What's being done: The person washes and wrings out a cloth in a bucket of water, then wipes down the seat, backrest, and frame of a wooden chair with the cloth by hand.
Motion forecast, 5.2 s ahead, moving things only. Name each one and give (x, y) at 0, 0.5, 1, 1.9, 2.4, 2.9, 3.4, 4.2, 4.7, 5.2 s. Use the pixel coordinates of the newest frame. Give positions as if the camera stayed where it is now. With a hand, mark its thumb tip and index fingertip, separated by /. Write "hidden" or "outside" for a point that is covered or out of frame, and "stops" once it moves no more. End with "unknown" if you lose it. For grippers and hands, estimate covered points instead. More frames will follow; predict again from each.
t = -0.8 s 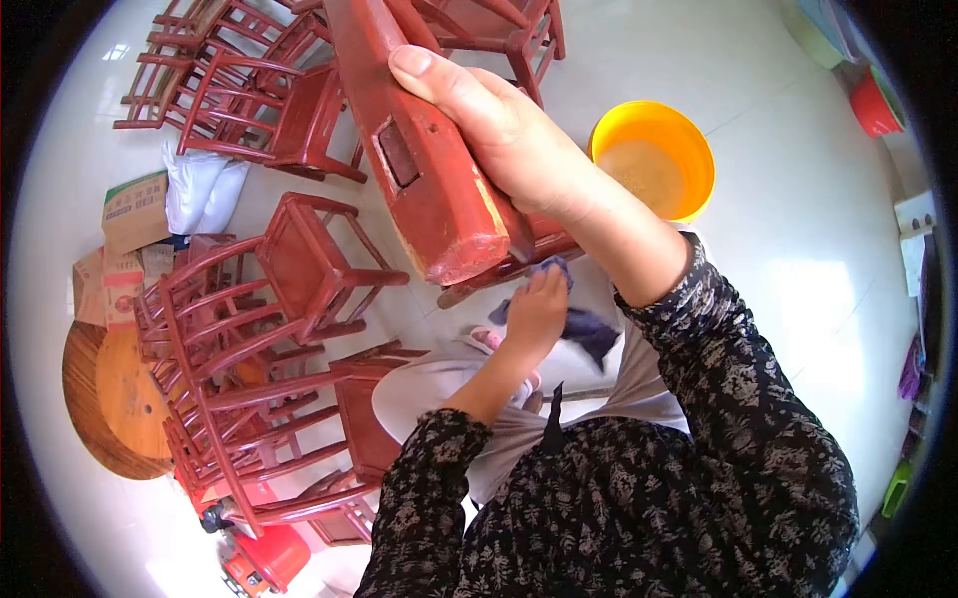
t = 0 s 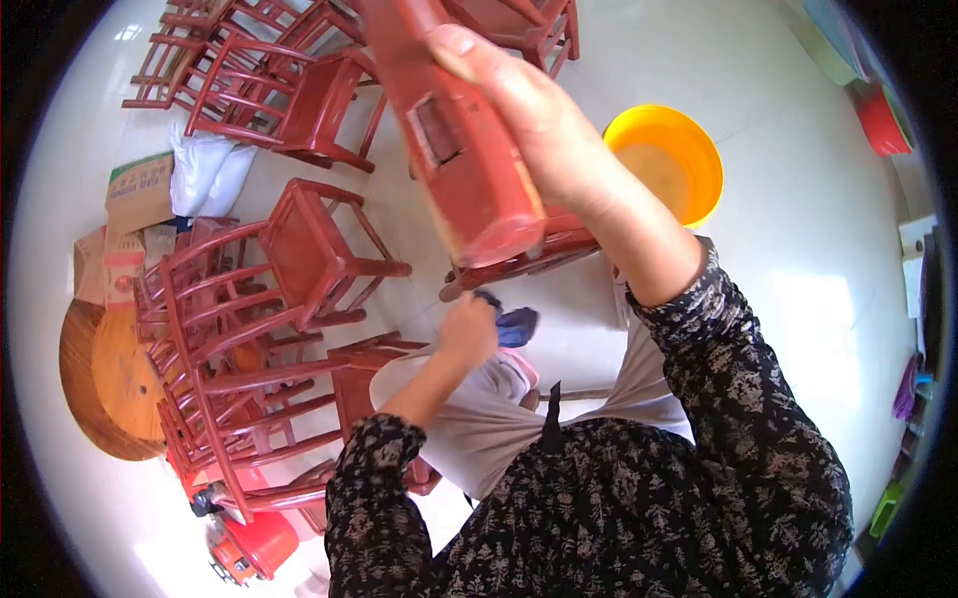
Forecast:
red wooden chair: (486, 179) (395, 218) (389, 209) (381, 221) (381, 224) (422, 206) (461, 182) (537, 156) (556, 159) (597, 163)
blue cloth: (509, 321) (490, 265) (439, 287) (450, 259) (451, 268) (454, 269) (444, 240) (447, 172) (443, 173) (437, 155)
left hand: (489, 316)/(492, 311) (486, 265)/(478, 252) (411, 285)/(420, 278) (442, 277)/(435, 274) (450, 279)/(448, 274) (446, 280)/(440, 280) (432, 245)/(429, 244) (432, 167)/(430, 170) (459, 186)/(438, 179) (445, 158)/(431, 156)
right hand: (454, 32)/(402, 94) (517, 13)/(410, 98) (505, 24)/(410, 77) (453, 31)/(383, 96) (484, 20)/(392, 89) (546, 2)/(512, 29) (583, 29)/(588, 3) (734, 40)/(744, 1) (781, 16)/outside unknown

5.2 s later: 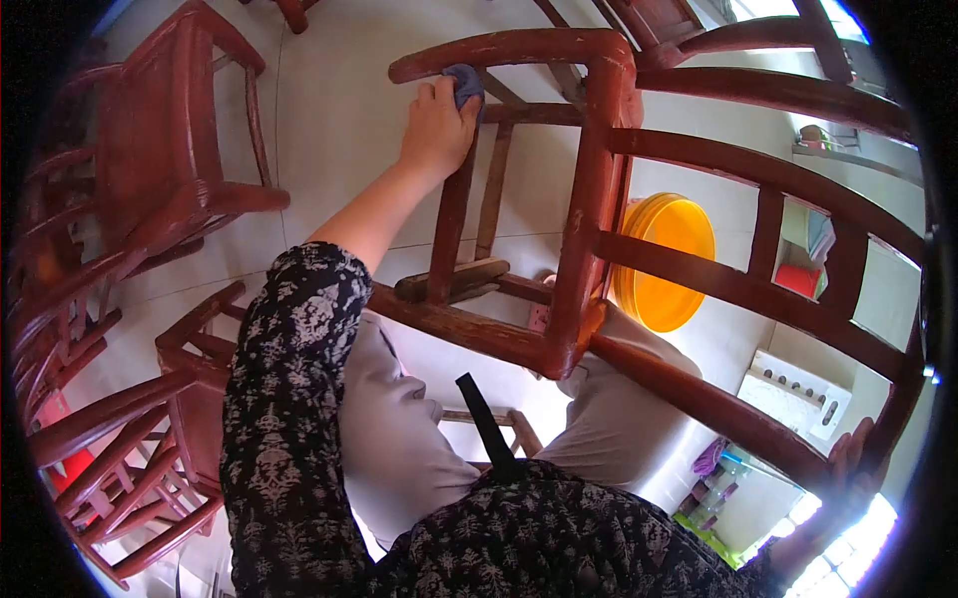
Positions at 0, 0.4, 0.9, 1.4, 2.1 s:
blue cloth: (464, 87) (532, 78) (622, 71) (514, 27) (473, 48)
left hand: (476, 101)/(449, 79) (542, 107)/(522, 84) (622, 87)/(612, 63) (516, 28)/(515, 25) (541, 54)/(543, 21)
right hand: (871, 454)/(881, 425) (852, 469)/(874, 405) (869, 428)/(867, 408) (872, 416)/(859, 405) (881, 396)/(865, 387)

